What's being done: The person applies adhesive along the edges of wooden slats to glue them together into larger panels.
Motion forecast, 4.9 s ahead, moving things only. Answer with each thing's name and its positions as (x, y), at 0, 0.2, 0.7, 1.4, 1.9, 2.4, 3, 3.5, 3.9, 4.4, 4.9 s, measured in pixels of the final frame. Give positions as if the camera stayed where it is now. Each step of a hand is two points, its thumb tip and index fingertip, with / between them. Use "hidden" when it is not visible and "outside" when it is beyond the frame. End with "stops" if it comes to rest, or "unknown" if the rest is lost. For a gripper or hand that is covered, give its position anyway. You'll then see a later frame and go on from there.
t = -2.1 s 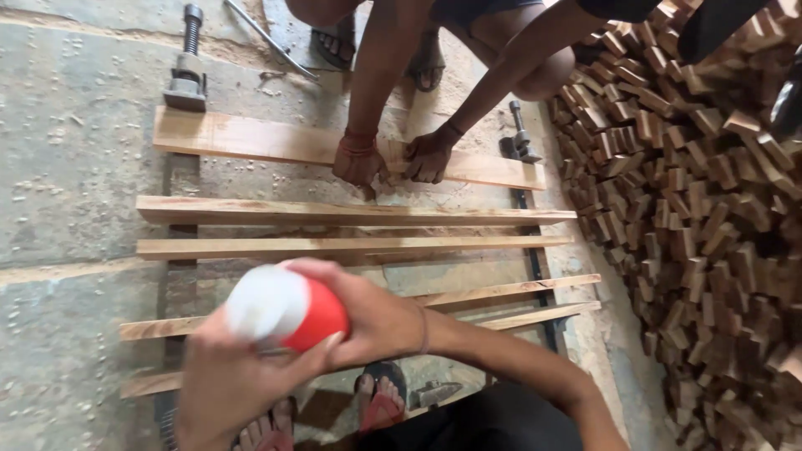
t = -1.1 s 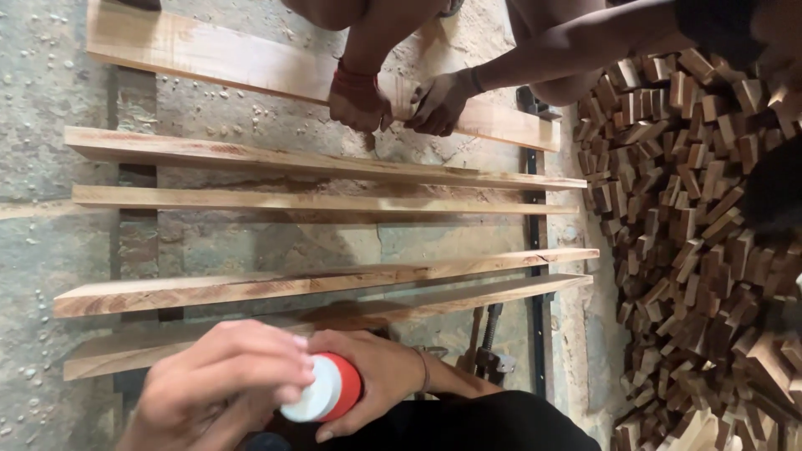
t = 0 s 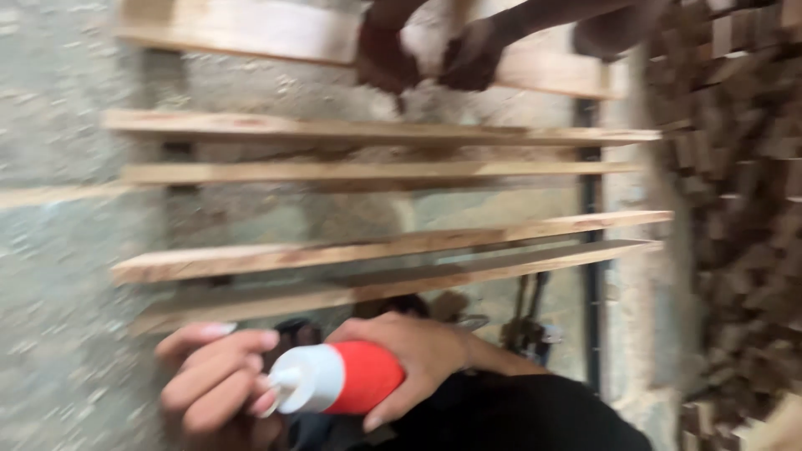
red glue bottle with white cap: (345, 378) (363, 328) (412, 306) (387, 330) (373, 348) (367, 344) (361, 360) (506, 270) (464, 251) (421, 295) (449, 269)
left hand: (271, 378)/(248, 377) (136, 355)/(149, 342) outside (374, 344)/(382, 325) (361, 364)/(350, 358) (336, 357)/(342, 350) (287, 339)/(292, 342) outside (29, 333)/(33, 332) (124, 185)/(122, 193) (184, 142)/(140, 99)
right hand: (376, 429)/(331, 351) (375, 384)/(352, 296) (396, 342)/(402, 275) (379, 361)/(362, 287) (370, 383)/(348, 308) (363, 385)/(344, 312) (361, 395)/(348, 333) (476, 324)/(455, 276) (466, 275)/(444, 241) (418, 320)/(403, 282) (437, 296)/(435, 262)

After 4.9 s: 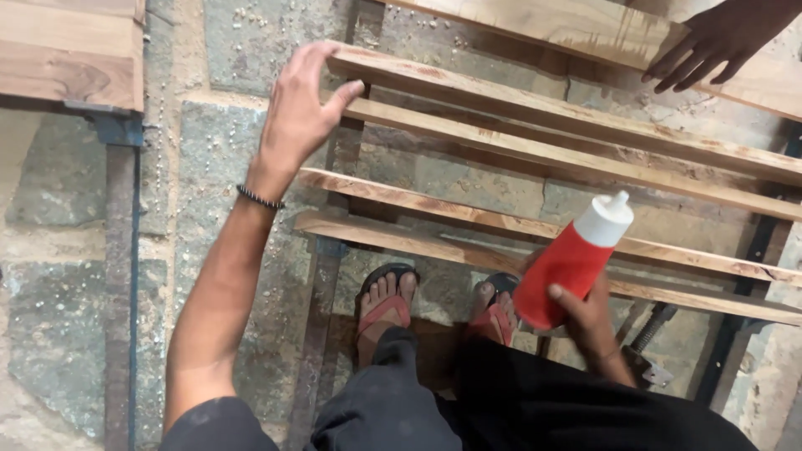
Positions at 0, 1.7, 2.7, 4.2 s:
red glue bottle with white cap: (571, 263) (468, 279) (515, 114) (411, 24)
long wooden slat: (570, 115) (640, 179) (627, 162) (512, 83)
left hand: (358, 87)/(334, 44) (466, 126)/(493, 117) (359, 70)/(369, 49) (364, 50)/(374, 22)
right hand: (552, 285)/(556, 252) (477, 345)/(478, 263) (524, 161)/(537, 89) (447, 23)/outside

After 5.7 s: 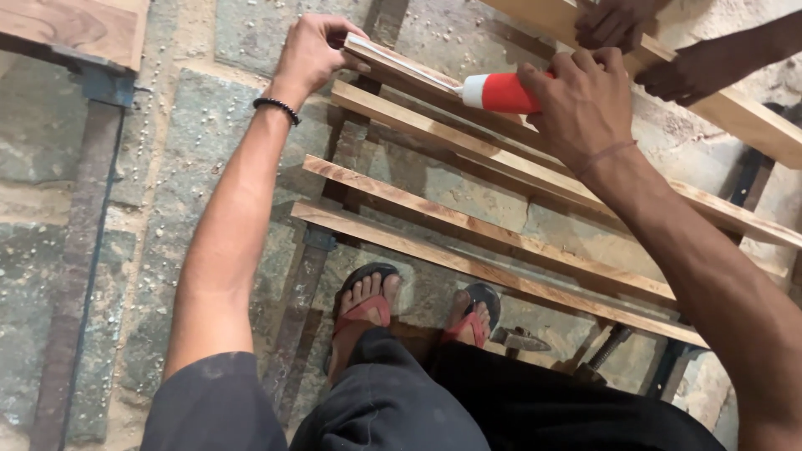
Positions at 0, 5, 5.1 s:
red glue bottle with white cap: (514, 93) (678, 371) (678, 371)
long wooden slat: (533, 128) (518, 134) (527, 125)
right hand: (534, 110)/(524, 73) (780, 142)/(715, 172) (775, 137)/(716, 167)

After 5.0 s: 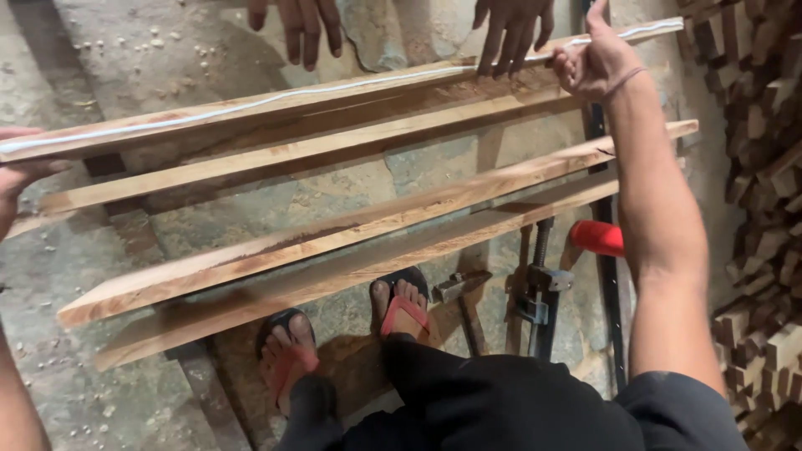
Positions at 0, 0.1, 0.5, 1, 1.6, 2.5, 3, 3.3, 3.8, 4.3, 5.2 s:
long wooden slat: (363, 90) (361, 93) (363, 106) (349, 106) (352, 116) (177, 100) (31, 125) (355, 87) (412, 64) (352, 48) (337, 58)
right hand: (603, 1)/(559, 54) outside/(559, 48) (593, 25)/(569, 74) (497, 108)/(518, 58) (515, 124)/(529, 62) unknown

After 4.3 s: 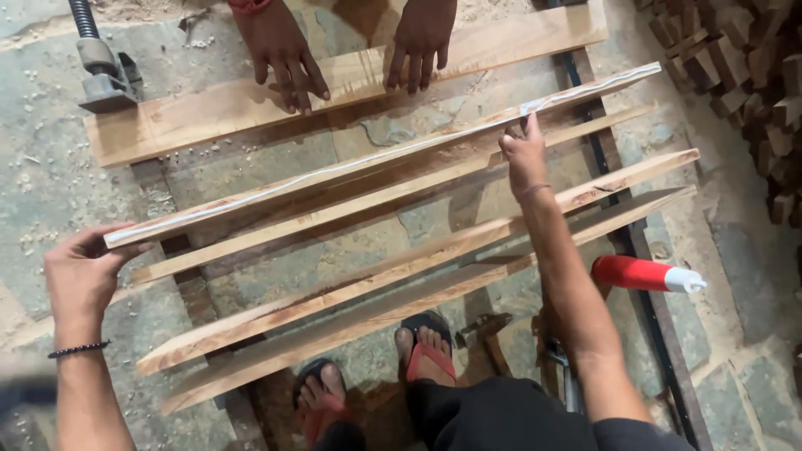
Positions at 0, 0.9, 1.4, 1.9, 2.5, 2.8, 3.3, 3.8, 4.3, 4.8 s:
long wooden slat: (395, 155) (385, 164) (399, 154) (396, 164) (398, 156) (399, 167) (413, 161) (408, 171) (398, 165) (414, 151)
left hand: (142, 246)/(131, 230) (155, 248)/(142, 229) (148, 234)/(137, 215) (145, 238)/(139, 218) (152, 242)/(139, 223) (139, 242)/(136, 223) (159, 244)/(146, 225) (156, 250)/(145, 231) (148, 240)/(134, 221) (143, 239)/(113, 207)
right hand: (503, 141)/(526, 108) (510, 158)/(502, 110) (492, 156)/(473, 124) (481, 129)/(459, 122) (471, 146)/(438, 133) (470, 156)/(446, 136) (454, 141)/(431, 136) (429, 139)/(391, 117) (515, 146)/(469, 145) (427, 151)/(423, 119)

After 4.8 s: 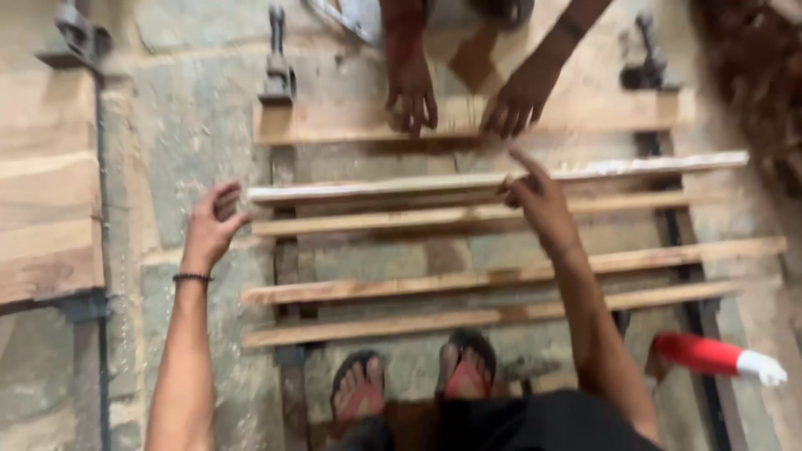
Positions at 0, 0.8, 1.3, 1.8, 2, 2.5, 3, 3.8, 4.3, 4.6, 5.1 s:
long wooden slat: (495, 182) (468, 175) (459, 183) (481, 189) (480, 193) (488, 187) (503, 195) (479, 196) (479, 193) (479, 192) (466, 193)
left hand: (250, 215)/(236, 185) (247, 203)/(247, 191) (242, 211)/(240, 197) (248, 217)/(243, 206) (243, 219)/(242, 206) (248, 216)/(247, 203) (249, 224)/(249, 211) (252, 225)/(250, 215) (248, 225)/(246, 212) stops
right hand: (508, 182)/(508, 156) (529, 191)/(528, 162) (551, 179)/(522, 165) (488, 169)/(504, 132) (491, 183)/(506, 136) (612, 79)/(545, 44) (498, 136)/(507, 130) (494, 176)/(518, 142) (500, 177)/(523, 155) (493, 158)/(514, 133) (491, 189)/(500, 145)

